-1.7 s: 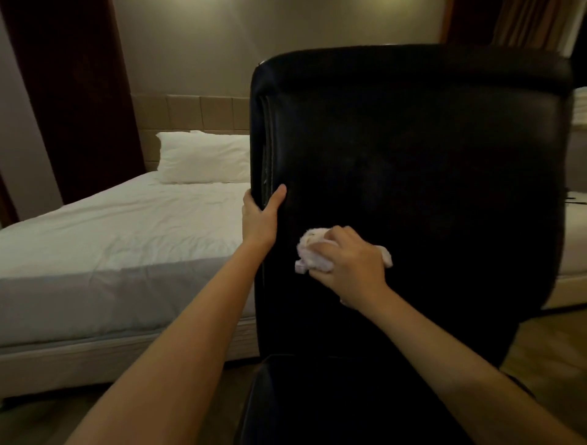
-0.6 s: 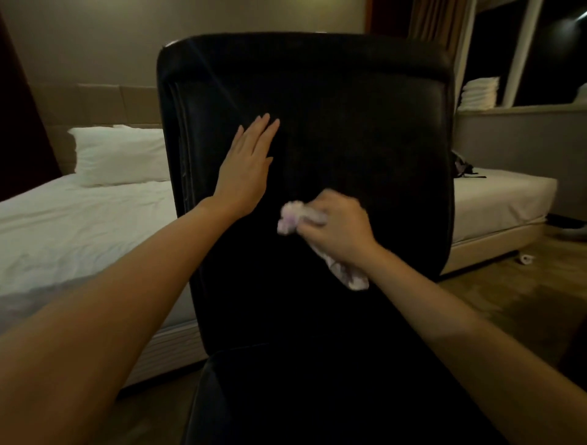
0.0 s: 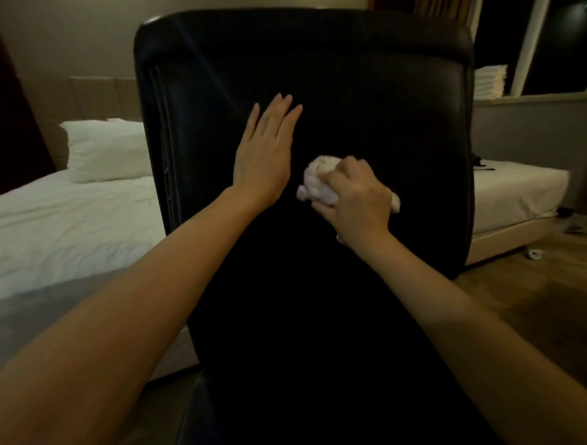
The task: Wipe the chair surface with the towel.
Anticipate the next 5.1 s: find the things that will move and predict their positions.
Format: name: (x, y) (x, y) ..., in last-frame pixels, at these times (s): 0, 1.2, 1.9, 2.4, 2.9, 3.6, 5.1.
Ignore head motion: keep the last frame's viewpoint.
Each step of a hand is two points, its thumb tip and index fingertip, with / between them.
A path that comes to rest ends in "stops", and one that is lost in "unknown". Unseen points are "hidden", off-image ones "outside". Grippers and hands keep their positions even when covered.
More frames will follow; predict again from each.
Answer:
small white and pink towel: (336, 188) (436, 180) (439, 229) (465, 238) (413, 283) (396, 306) (311, 294)
left hand: (286, 136)/(292, 98) (390, 148)/(399, 111) (402, 159)/(406, 123) (400, 174)/(420, 147) (395, 175)/(411, 150) (397, 175)/(416, 148) (243, 344)/(209, 323)
right hand: (315, 197)/(324, 183) (416, 165)/(421, 161) (425, 233)/(431, 220) (463, 231)/(470, 212) (407, 275)/(410, 266) (381, 304)/(385, 289) (305, 295)/(309, 283)

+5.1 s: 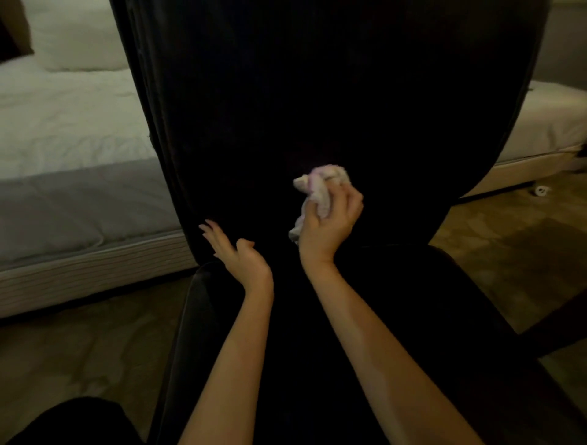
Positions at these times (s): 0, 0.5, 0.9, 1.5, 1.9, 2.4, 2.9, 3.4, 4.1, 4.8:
small white and pink towel: (319, 195) (403, 148) (284, 170) (284, 103) (274, 232) (208, 99) (249, 237) (190, 89) (224, 152) (343, 128)
left hand: (244, 241)/(208, 220) (235, 251)/(195, 221) (228, 246)/(196, 219) (179, 215)/(182, 194) (174, 218)/(186, 198) (162, 217)/(190, 197) (133, 211)/(167, 190) (136, 228)/(173, 198) (166, 177)/(182, 160) (260, 130)/(241, 88)
right hand: (312, 195)/(317, 184) (391, 144)/(408, 131) (264, 172)/(271, 151) (253, 110)/(261, 96) (251, 230)/(254, 222) (176, 95)/(188, 87) (234, 242)/(236, 234) (159, 82)/(165, 85) (193, 152)/(200, 133) (309, 133)/(319, 115)

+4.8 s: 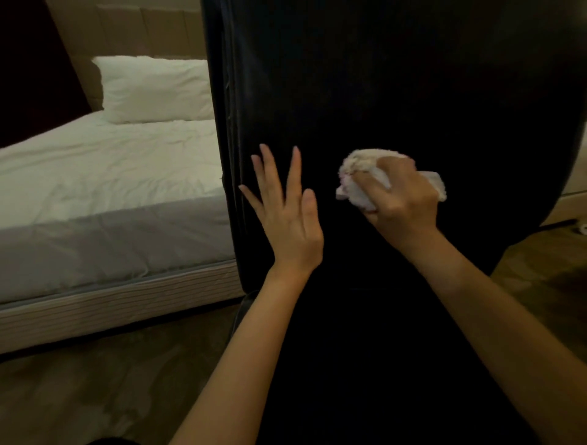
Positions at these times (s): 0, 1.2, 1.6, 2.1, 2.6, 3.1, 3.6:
small white and pink towel: (381, 178) (424, 240) (502, 326) (315, 325) (544, 332) hidden hidden
left hand: (309, 182)/(292, 147) (345, 228)/(334, 192) (294, 284)/(298, 275) (250, 266)/(267, 277) outside/(489, 254) unknown
right hand: (349, 182)/(358, 167) (408, 234)/(417, 223) (474, 288)/(486, 295) (294, 291)/(301, 298) (574, 285)/(553, 284) unknown

